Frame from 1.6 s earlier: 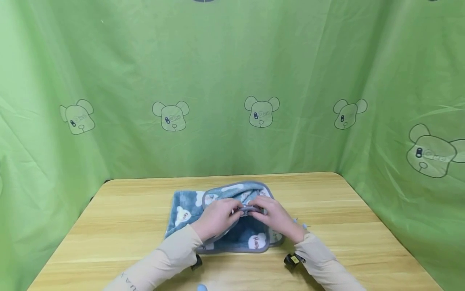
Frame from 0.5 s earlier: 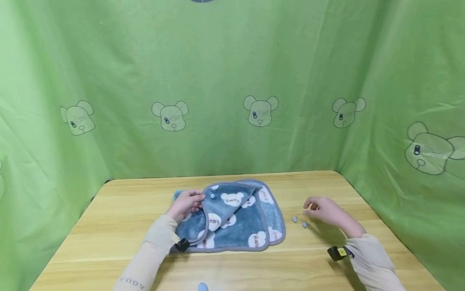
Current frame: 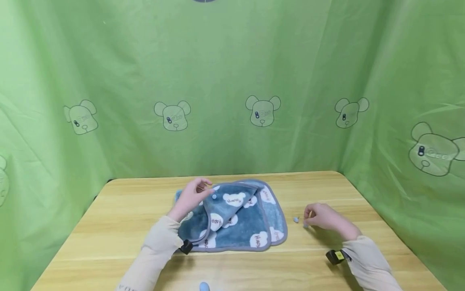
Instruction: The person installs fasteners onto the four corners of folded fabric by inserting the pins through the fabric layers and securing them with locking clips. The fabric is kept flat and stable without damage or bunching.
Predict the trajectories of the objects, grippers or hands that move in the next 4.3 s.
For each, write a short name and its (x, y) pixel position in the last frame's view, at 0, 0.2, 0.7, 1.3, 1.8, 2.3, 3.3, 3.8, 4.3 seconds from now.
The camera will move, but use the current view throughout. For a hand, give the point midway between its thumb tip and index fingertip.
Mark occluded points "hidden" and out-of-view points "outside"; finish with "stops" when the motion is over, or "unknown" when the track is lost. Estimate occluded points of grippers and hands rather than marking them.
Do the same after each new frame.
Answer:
small blue fastener pin: (306, 225) (305, 225) (305, 225) hidden hidden hidden (269, 198) (246, 212) (243, 216)
left hand: (225, 188) (239, 198) (258, 234) (256, 248) (256, 242) (256, 223) (252, 201) stops
right hand: (315, 221) (314, 222) (315, 223) (315, 224) (315, 224) (315, 219) (278, 199) (257, 211) (253, 214)

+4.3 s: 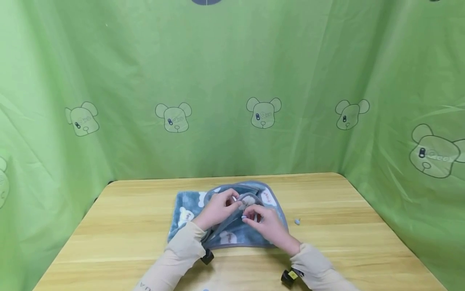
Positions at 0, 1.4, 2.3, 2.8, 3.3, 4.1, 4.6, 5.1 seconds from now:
left hand: (252, 201) (261, 212) (257, 217) (247, 254) outside outside (251, 271) (255, 222)
right hand: (255, 216) (261, 208) (261, 211) stops

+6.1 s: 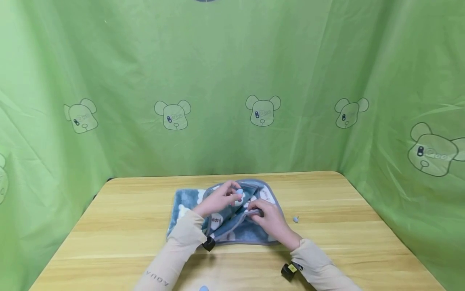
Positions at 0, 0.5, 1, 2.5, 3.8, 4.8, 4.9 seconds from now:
round blue locking clip: (239, 192) (244, 197) (246, 199) (247, 202) (247, 205) hidden hidden
left hand: (253, 192) (257, 196) (258, 198) (260, 200) (256, 211) (223, 193) (221, 195)
right hand: (260, 210) (261, 211) (260, 211) (262, 211) (259, 210) (300, 192) (302, 198)

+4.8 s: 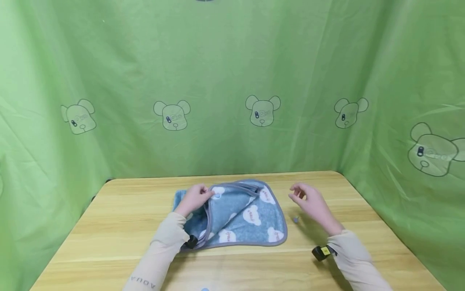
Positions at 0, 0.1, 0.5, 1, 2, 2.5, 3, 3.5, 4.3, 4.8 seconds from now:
small blue fastener pin: (296, 220) (296, 220) (296, 220) (296, 220) (295, 221) (295, 220) (295, 220) (293, 209) (262, 216) (257, 217)
left hand: (223, 194) (221, 196) (219, 202) (222, 192) (263, 232) (264, 242) (262, 229) (260, 214) (258, 207) (261, 208)
right hand: (300, 192) (303, 198) (306, 217) (306, 221) (306, 221) (306, 222) (306, 221) (302, 208) (272, 215) (268, 216)

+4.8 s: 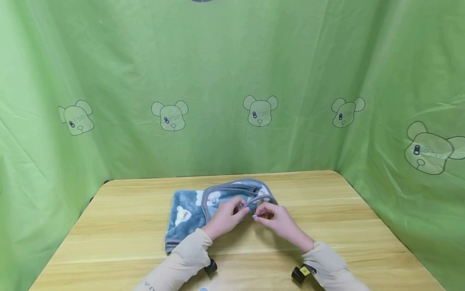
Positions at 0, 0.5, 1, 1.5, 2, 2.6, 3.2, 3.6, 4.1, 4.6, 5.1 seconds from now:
round blue locking clip: (203, 289) (203, 289) (203, 289) (203, 289) (203, 289) (203, 289) (203, 289) (204, 289) (205, 288) (223, 266) (248, 225)
left hand: (259, 208) (261, 211) (263, 214) (263, 215) (263, 216) (246, 228) (219, 282) outside outside (239, 268) (262, 225)
right hand: (266, 216) (266, 213) (271, 208) (267, 203) (268, 208) stops

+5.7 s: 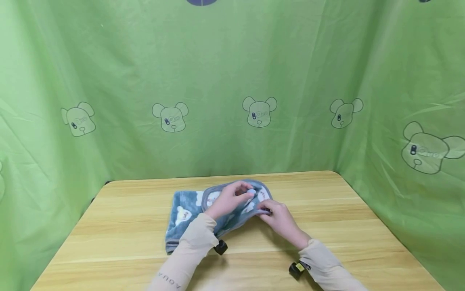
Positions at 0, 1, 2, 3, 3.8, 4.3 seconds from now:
round blue locking clip: (251, 192) (255, 198) (255, 201) (256, 205) hidden hidden
left hand: (264, 191) (267, 195) (267, 197) (267, 202) (244, 182) (198, 180)
right hand: (269, 210) (268, 211) (268, 212) (269, 210) (270, 213) (274, 227)

